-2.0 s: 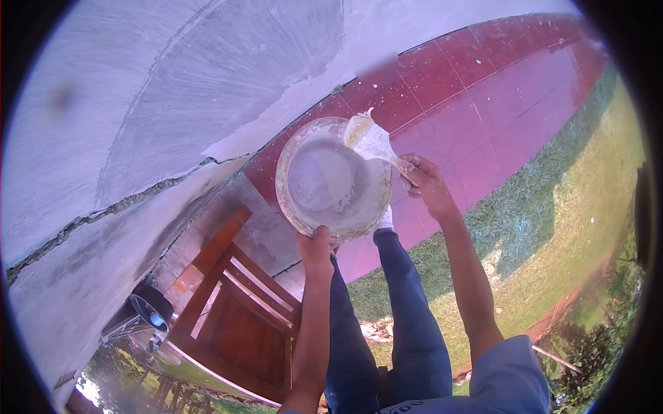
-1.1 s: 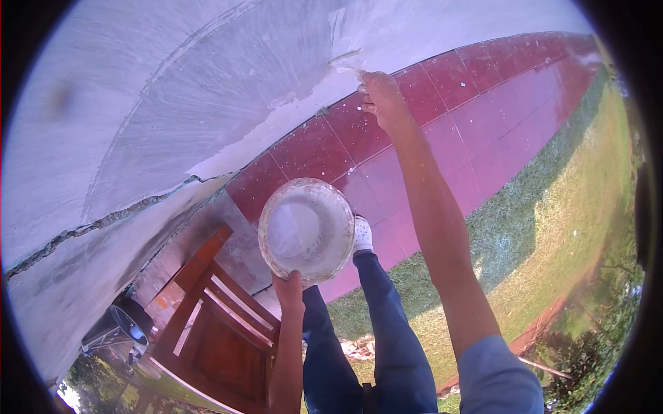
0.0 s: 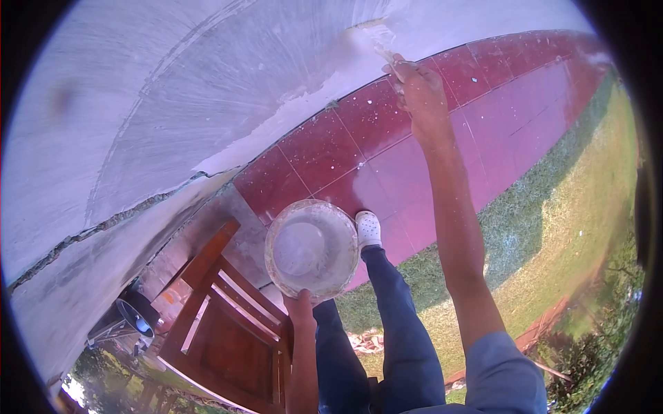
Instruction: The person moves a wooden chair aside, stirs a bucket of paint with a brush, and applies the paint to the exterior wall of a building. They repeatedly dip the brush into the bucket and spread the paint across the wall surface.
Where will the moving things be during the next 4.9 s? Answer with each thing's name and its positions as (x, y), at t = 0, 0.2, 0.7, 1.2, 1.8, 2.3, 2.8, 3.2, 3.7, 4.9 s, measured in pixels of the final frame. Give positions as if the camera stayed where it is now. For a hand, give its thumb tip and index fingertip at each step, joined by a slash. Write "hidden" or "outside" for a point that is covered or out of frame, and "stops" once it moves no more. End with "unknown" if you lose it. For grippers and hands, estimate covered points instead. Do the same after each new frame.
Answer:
paint-stained bucket: (312, 250) (313, 250) (317, 250) (328, 244) (322, 246) (323, 247) (331, 244) (334, 246) stops
wide paintbrush: (379, 43) (425, 22) (375, 69) (385, 43) (458, 30) (392, 78) (460, 28) (406, 65) (483, 34) (420, 67)
left hand: (307, 293)/(292, 279) (307, 294)/(293, 279) (313, 293)/(296, 278) (323, 287)/(306, 273) (319, 289)/(301, 274) (321, 289)/(302, 276) (328, 288)/(308, 274) (332, 289)/(311, 276) (334, 292)/(313, 278) (334, 296)/(313, 281)
right hand: (396, 61)/(385, 72) (432, 40)/(410, 47) (388, 79)/(383, 88) (396, 66)/(383, 71) (464, 43)/(441, 41) (399, 82)/(392, 87) (458, 42)/(438, 38) (415, 69)/(408, 75) (488, 38)/(470, 36) (428, 69)/(427, 81)

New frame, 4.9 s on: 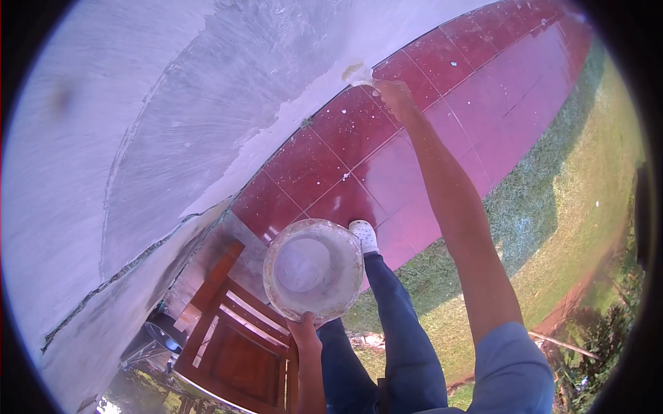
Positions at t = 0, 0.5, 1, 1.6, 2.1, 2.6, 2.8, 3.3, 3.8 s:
paint-stained bucket: (313, 270) (310, 268) (306, 273) (339, 276) (295, 253) (269, 234) (268, 224) (276, 223) (278, 220)
wide paintbrush: (363, 78) (383, 12) (363, 30) (499, 171) (463, 160) (385, 8) (385, 35) (429, 21) (398, 57)
left hand: (310, 316)/(293, 302) (309, 312)/(291, 299) (306, 316)/(290, 303) (325, 337)/(304, 311) (274, 329)/(253, 298) (241, 301)/(224, 272) (248, 291)/(223, 260) (264, 287)/(239, 255) (271, 286)/(240, 249)
right hand: (372, 77)/(374, 90) (393, 31)/(383, 49) (383, 45)/(376, 61) (499, 197)/(493, 192) (488, 174)/(475, 171) (417, 30)/(409, 25) (406, 47)/(397, 43) (429, 27)/(429, 23) (407, 65)/(404, 62)

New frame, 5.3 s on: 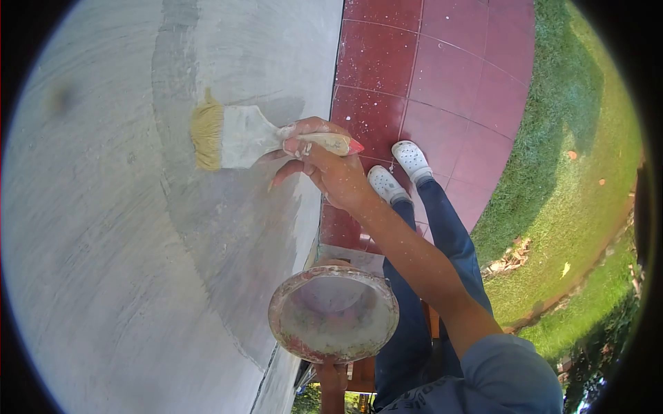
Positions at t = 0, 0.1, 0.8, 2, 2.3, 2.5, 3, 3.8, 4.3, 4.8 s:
wide paintbrush: (258, 138) (281, 127) (261, 120) (273, 95) (255, 85) (321, 94) (260, 62) (265, 49) (324, 73) (257, 20)
right hand: (296, 138)/(288, 129) (310, 127)/(302, 119) (301, 126)/(291, 118) (283, 99)/(275, 95) (300, 81)/(289, 75) (332, 93)/(329, 89) (302, 69)/(291, 58) (290, 51)/(279, 43) (326, 69)/(323, 65) (303, 13)/(289, 5)

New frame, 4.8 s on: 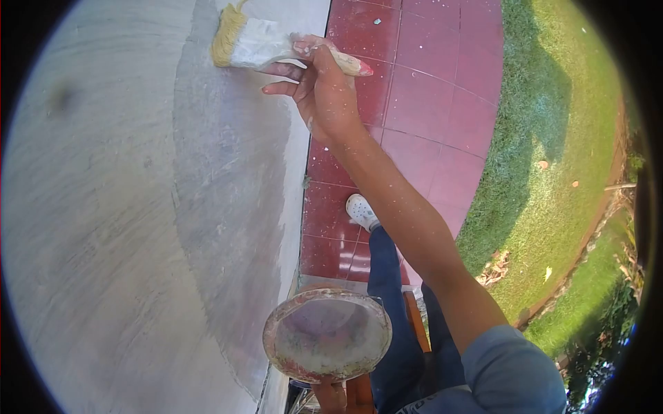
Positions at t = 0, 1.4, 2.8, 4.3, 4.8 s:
paint-stained bucket: (326, 335) (325, 334) (326, 335) (331, 338) (338, 408)
wide paintbrush: (272, 45) (287, 48) (279, 54) (270, 107) (491, 385)
left hand: (332, 377)/(312, 360) (330, 374)/(310, 358) (330, 375)/(309, 359) (334, 381)/(315, 367) outside
right hand: (315, 42)/(301, 33) (320, 57)/(309, 48) (301, 62)/(291, 54) (307, 113)/(301, 99) (511, 392)/(506, 374)

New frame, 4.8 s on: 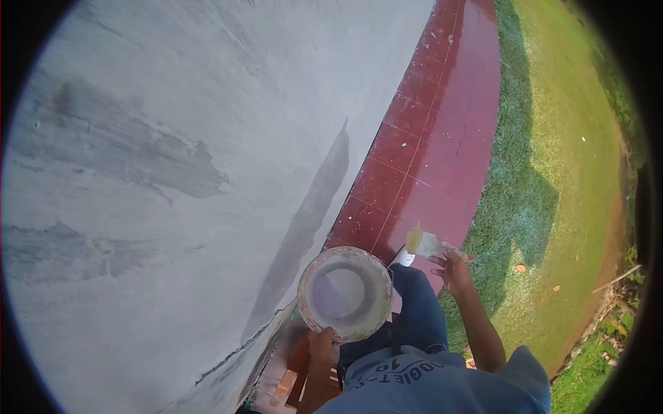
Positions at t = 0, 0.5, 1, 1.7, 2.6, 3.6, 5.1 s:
paint-stained bucket: (345, 294) (395, 291) (431, 331) (387, 391) (392, 369) (352, 362) (359, 327)
wide paintbrush: (431, 245) (430, 284) (435, 324) (385, 387) (390, 360) (369, 378) (289, 316)
left hand: (332, 330)/(329, 319) (391, 329)/(377, 315) (433, 360)/(415, 350) (393, 408)/(377, 399) (398, 390)/(379, 385) (367, 383)/(354, 379) (368, 340)/(363, 340)
right hand: (443, 249)/(438, 243) (442, 283)/(436, 278) (436, 328)/(432, 322) (388, 387)/(385, 384) (389, 363)/(387, 359) (384, 363)/(377, 364) (296, 319)/(297, 319)

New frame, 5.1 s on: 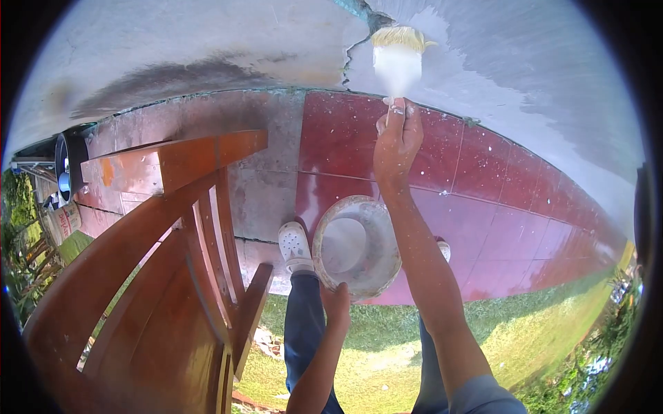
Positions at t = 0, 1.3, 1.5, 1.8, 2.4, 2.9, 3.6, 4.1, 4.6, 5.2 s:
paint-stained bucket: (357, 248) (345, 239) (347, 238) (348, 239) (353, 240) (352, 237) (346, 235) stops
wide paintbrush: (398, 68) (401, 105) (452, 69) (465, 60) (514, 77) (398, 97) (401, 89) (499, 66) (399, 109) (425, 99)
left hand: (343, 286)/(329, 270) (335, 279)/(316, 264) stops
right hand: (396, 96)/(387, 96) (404, 113)/(395, 122) (459, 96)/(438, 106) (457, 85)/(434, 90) (493, 92)/(470, 103) (400, 108)/(389, 120) (398, 105)/(385, 117) (482, 85)/(454, 94) (404, 114)/(393, 127) (428, 115)/(418, 130)

